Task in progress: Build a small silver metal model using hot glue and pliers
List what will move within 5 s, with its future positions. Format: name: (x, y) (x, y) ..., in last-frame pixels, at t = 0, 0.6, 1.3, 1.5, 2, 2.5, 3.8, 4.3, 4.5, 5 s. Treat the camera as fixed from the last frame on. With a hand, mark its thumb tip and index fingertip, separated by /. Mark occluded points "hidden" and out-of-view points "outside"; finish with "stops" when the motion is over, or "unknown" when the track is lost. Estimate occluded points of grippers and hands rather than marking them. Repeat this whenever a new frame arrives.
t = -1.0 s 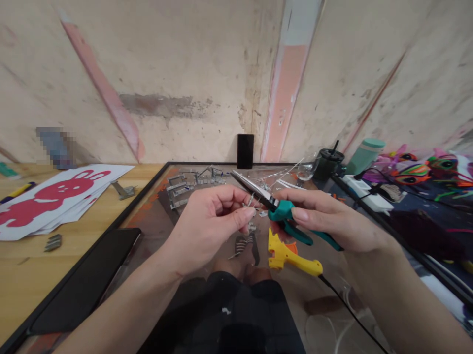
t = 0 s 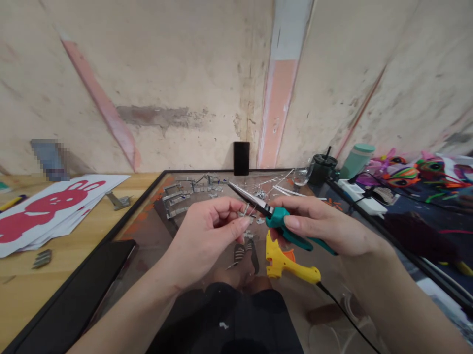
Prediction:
teal-handled needle-nose pliers: (278, 217) (264, 211) (257, 215) (256, 216) (269, 200) (268, 212) (271, 209) stops
small bent silver metal piece: (247, 210) (242, 206) (243, 214) (244, 216) (224, 191) (225, 187) (233, 192) (233, 194) stops
left hand: (249, 221)/(257, 217) (248, 216)/(248, 213) (247, 218)/(244, 220) (246, 219)/(242, 220) (231, 197)/(224, 201) (232, 195)/(224, 200) (239, 197)/(235, 204) (233, 196)/(237, 204) (234, 198)/(239, 205) (239, 198)/(243, 204)
right hand: (281, 222)/(269, 224) (262, 216)/(262, 222) (254, 220)/(258, 224) (254, 220)/(257, 224) (266, 204)/(266, 207) (266, 222)/(258, 213) (271, 218)/(260, 207) stops

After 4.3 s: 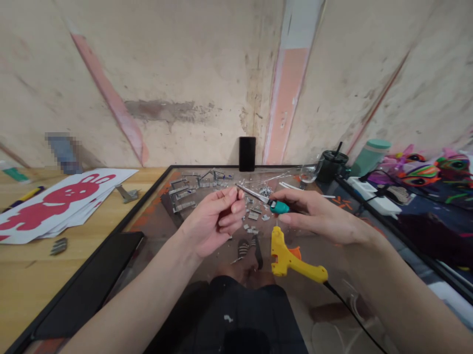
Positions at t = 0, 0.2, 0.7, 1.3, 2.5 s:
left hand: (239, 190)/(243, 199) (240, 192)/(246, 200) (245, 192)/(249, 199) (239, 188)/(244, 196) (242, 207)/(243, 208)

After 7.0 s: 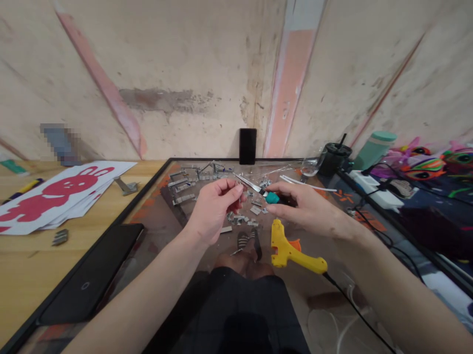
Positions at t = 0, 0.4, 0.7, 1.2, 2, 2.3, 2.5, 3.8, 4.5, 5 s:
small bent silver metal piece: (242, 185) (238, 178) (238, 177) (230, 173) (232, 175) (234, 174) (233, 173) (230, 171) (227, 174) (228, 169)
left hand: (245, 187)/(243, 192) (243, 185)/(244, 192) (244, 187)/(246, 192) (238, 182)/(236, 186) (240, 183)/(242, 189) (239, 183)/(240, 189) (237, 184)/(237, 191) (229, 181)/(232, 187) (229, 185)/(232, 194) (231, 179)/(232, 186)
right hand: (266, 207)/(260, 195) (268, 210)/(261, 199) (270, 210)/(262, 196) (269, 209)/(262, 198) (272, 213)/(263, 196) (273, 213)/(265, 194) (271, 213)/(264, 195) (270, 215)/(263, 191) (260, 218)/(256, 199) (262, 215)/(256, 199)

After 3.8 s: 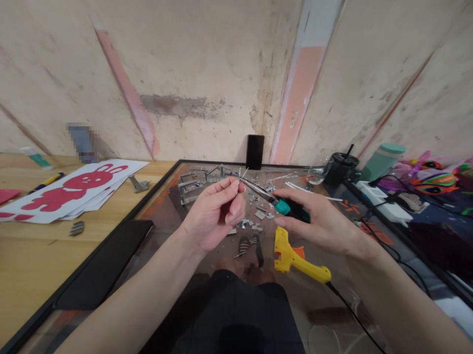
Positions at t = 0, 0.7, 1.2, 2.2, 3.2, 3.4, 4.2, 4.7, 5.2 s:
small bent silver metal piece: (242, 175) (237, 177) (239, 173) (239, 176) (244, 185) (245, 183) (248, 178) (245, 183) (243, 185)
thin silver metal strip: (238, 256) (238, 256) (238, 256) (238, 256) (238, 256) (238, 256) (242, 252) (234, 191) (240, 186)
left hand: (239, 184)/(243, 190) (239, 188)/(241, 197) (242, 182)/(242, 189) (240, 187)/(242, 198) (245, 188)/(244, 193) (244, 188)/(245, 195) (242, 255)/(243, 254) (235, 199)/(235, 195) (244, 189)/(240, 185)
right hand: (277, 218)/(270, 195) (267, 221)/(263, 203) (270, 218)/(264, 202) (268, 222)/(264, 201) (275, 218)/(269, 197) (277, 221)/(270, 201) (278, 212)/(272, 193) (277, 215)/(270, 198) (274, 216)/(268, 199)

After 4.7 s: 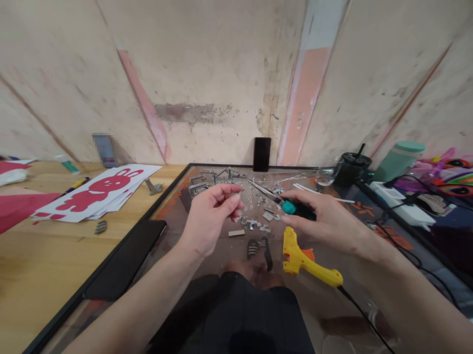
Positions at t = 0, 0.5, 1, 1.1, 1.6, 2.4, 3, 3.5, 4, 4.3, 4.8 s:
small bent silver metal piece: (252, 185) (250, 187) (248, 186) (248, 187) (246, 191) (248, 198) (247, 197) (248, 195) (250, 198) (249, 194) (240, 181)
thin silver metal strip: (242, 193) (247, 188) (246, 187) (246, 187) (245, 192) (246, 197) (246, 195) (247, 193) (249, 197) (249, 193) (239, 182)
left hand: (242, 200)/(242, 196) (251, 191)/(247, 187) (251, 192)/(248, 187) (252, 192)/(247, 188) (251, 194)/(244, 191) (251, 197)/(245, 196) (249, 194)/(246, 196) (250, 192)/(247, 193) (252, 199)/(252, 198) (251, 195)/(249, 196) (241, 185)/(239, 186)

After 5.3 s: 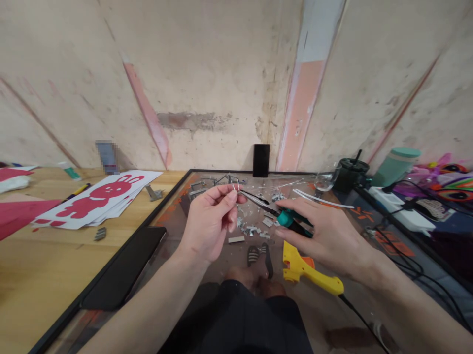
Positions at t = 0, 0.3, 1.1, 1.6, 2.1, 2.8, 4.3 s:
teal-handled needle-nose pliers: (285, 218) (286, 218) (287, 220) (294, 217) (291, 221) (284, 224) (307, 226)
small bent silver metal piece: (236, 188) (239, 193) (236, 187) (242, 192) (245, 197) (243, 197) (257, 205)
thin silver metal strip: (236, 190) (239, 194) (236, 190) (242, 194) (245, 198) (243, 198) (256, 208)
left hand: (242, 194)/(241, 189) (244, 194)/(243, 189) (240, 193)/(237, 195) (246, 198)/(241, 202) (249, 198)/(241, 200) (244, 199)/(242, 201) (262, 214)/(255, 231)
right hand: (280, 226)/(275, 206) (282, 225)/(276, 205) (282, 228)/(274, 206) (288, 228)/(278, 206) (284, 233)/(276, 208) (278, 235)/(273, 216) (302, 250)/(286, 221)

